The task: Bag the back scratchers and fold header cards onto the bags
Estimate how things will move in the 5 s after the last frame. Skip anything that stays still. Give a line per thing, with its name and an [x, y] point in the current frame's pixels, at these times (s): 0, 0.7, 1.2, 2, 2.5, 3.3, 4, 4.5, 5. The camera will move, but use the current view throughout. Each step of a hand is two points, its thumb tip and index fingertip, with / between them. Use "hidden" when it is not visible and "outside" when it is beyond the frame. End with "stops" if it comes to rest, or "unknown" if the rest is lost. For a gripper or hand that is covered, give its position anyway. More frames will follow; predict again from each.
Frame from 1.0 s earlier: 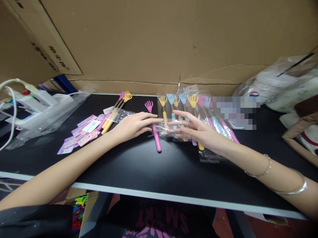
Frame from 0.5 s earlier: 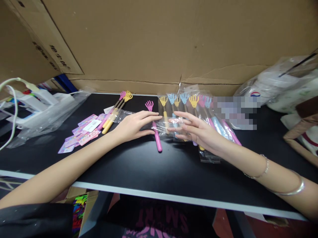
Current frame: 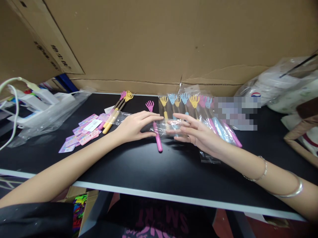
pink back scratcher: [155, 127] [155, 127] [155, 127] [152, 132] [190, 125] [210, 118] [199, 127] [193, 129] [192, 129]
clear plastic bag: [152, 124] [148, 119] [148, 115] [146, 113] [147, 115] [151, 121] [152, 124] [155, 126] [152, 125]
left hand: [157, 134]/[162, 119] [151, 123]/[156, 114] [148, 118]/[153, 110] [147, 119]/[152, 108] [150, 122]/[154, 110] [153, 126]/[157, 115] [155, 130]/[159, 118] [157, 133]/[162, 121] [164, 135]/[169, 121]
right hand: [178, 127]/[173, 115] [179, 126]/[179, 120] [167, 159]/[161, 151] [158, 138]/[155, 136] [190, 126]/[189, 122] [220, 123]/[218, 120] [210, 130]/[207, 128] [204, 130]/[202, 128] [202, 129]/[197, 127]

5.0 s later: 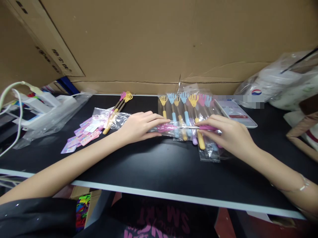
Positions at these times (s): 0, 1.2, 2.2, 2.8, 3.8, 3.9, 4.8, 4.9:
pink back scratcher: [191, 128] [192, 121] [192, 122] [191, 120] [184, 124] [186, 122] [192, 118] [192, 120]
clear plastic bag: [152, 125] [158, 117] [163, 119] [162, 116] [168, 124] [168, 122] [176, 119] [176, 119]
left hand: [163, 135]/[168, 121] [160, 125]/[164, 107] [164, 126]/[165, 113] [161, 121]/[162, 111] [166, 132]/[170, 118] [162, 128]/[167, 112] [156, 123]/[160, 111] [157, 123]/[161, 112]
right hand: [201, 128]/[197, 126] [203, 124]/[200, 122] [203, 125]/[201, 123] [209, 124]/[205, 120] [210, 130]/[199, 125] [212, 129]/[202, 124] [208, 122]/[214, 120] [206, 122]/[214, 120]

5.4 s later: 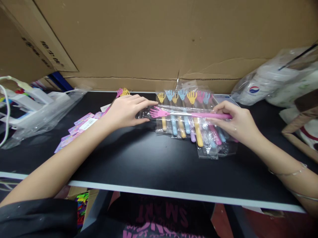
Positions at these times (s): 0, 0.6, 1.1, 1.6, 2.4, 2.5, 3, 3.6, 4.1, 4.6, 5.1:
pink back scratcher: [190, 114] [190, 114] [185, 116] [185, 116] [183, 117] [183, 117] [182, 119] [183, 120] [183, 113] [181, 113] [180, 109]
clear plastic bag: [176, 112] [176, 112] [179, 116] [181, 116] [183, 119] [183, 119] [183, 121] [186, 122] [186, 111] [184, 111] [183, 107]
left hand: [149, 118]/[155, 103] [147, 117]/[154, 104] [148, 118]/[153, 106] [147, 117]/[154, 105] [147, 117]/[156, 108] [146, 117]/[156, 108] [142, 116]/[156, 109] [147, 120]/[157, 111] [144, 117]/[154, 106] stops
right hand: [209, 118]/[215, 115] [210, 118]/[213, 114] [206, 122]/[206, 116] [206, 123]/[203, 116] [204, 124]/[210, 120] [204, 126]/[212, 121] [205, 128]/[211, 124] [203, 126]/[211, 120] [220, 105]/[209, 107] [216, 108]/[214, 115] [213, 118]/[209, 109]

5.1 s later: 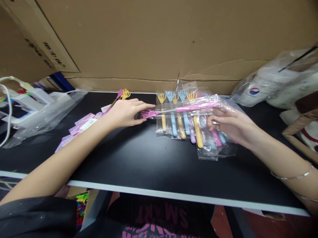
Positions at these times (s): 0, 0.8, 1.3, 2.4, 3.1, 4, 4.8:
pink back scratcher: [180, 110] [185, 115] [178, 115] [156, 122] [154, 123] stops
clear plastic bag: [183, 108] [184, 115] [178, 115] [155, 122] [153, 121] stops
left hand: [146, 117]/[153, 106] [155, 124]/[156, 118] [152, 106]/[149, 106] [149, 104]/[150, 100] [150, 138]/[155, 132] [158, 139]/[154, 141] [156, 140]/[159, 142]
right hand: [213, 119]/[209, 111] [226, 106]/[213, 108] [211, 133]/[214, 127] [164, 144]/[165, 149] [165, 141]/[165, 143] [164, 138]/[166, 139] [165, 137]/[163, 138]

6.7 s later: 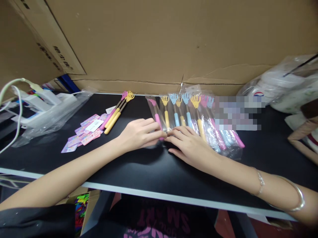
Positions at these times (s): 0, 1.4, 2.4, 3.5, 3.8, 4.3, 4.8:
pink back scratcher: [158, 120] [161, 119] [159, 119] [153, 120] [145, 118] [134, 117] [132, 116]
clear plastic bag: [157, 118] [160, 117] [159, 117] [153, 118] [145, 117] [134, 115] [132, 115]
pile of bagged back scratchers: [200, 122] [199, 122] [195, 122] [184, 122] [173, 120] [164, 119] [164, 120]
left hand: [161, 137]/[162, 134] [162, 143]/[171, 137] [162, 135]/[162, 117] [159, 130]/[159, 115] [154, 125]/[153, 111] [139, 111]/[138, 102] [125, 108]/[120, 100]
right hand: [169, 147]/[164, 141] [206, 120]/[204, 110] [199, 125]/[197, 112] [191, 124]/[188, 111] [177, 123]/[177, 110] [172, 116]/[168, 107] [186, 113]/[183, 107]

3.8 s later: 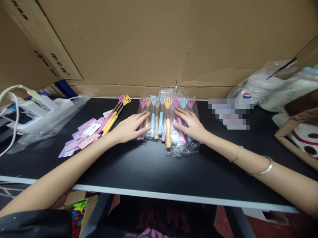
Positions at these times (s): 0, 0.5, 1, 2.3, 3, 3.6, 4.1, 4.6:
pink back scratcher: [141, 120] [131, 120] [129, 119] [126, 119] [115, 120] [103, 120] stops
clear plastic bag: [141, 119] [131, 118] [129, 118] [126, 118] [115, 118] [104, 119] stops
pile of bagged back scratchers: [168, 122] [160, 121] [160, 122] [155, 120] [134, 118] [131, 116] stops
bunch of yellow and pink back scratchers: [113, 115] [113, 115] [113, 115] [104, 98] [113, 105] [155, 123] [182, 125] [174, 126]
left hand: [150, 127]/[149, 113] [135, 113]/[134, 105] [122, 112]/[116, 103] [109, 93]/[112, 90] [118, 96]/[121, 97] [165, 118]/[166, 104] [185, 122]/[186, 109] [175, 122]/[174, 113]
right hand: [172, 124]/[173, 111] [167, 117]/[164, 109] [181, 114]/[178, 109] [166, 119]/[165, 109] [141, 118]/[142, 108] [178, 120]/[174, 114] [183, 113]/[182, 111] [179, 122]/[178, 114]

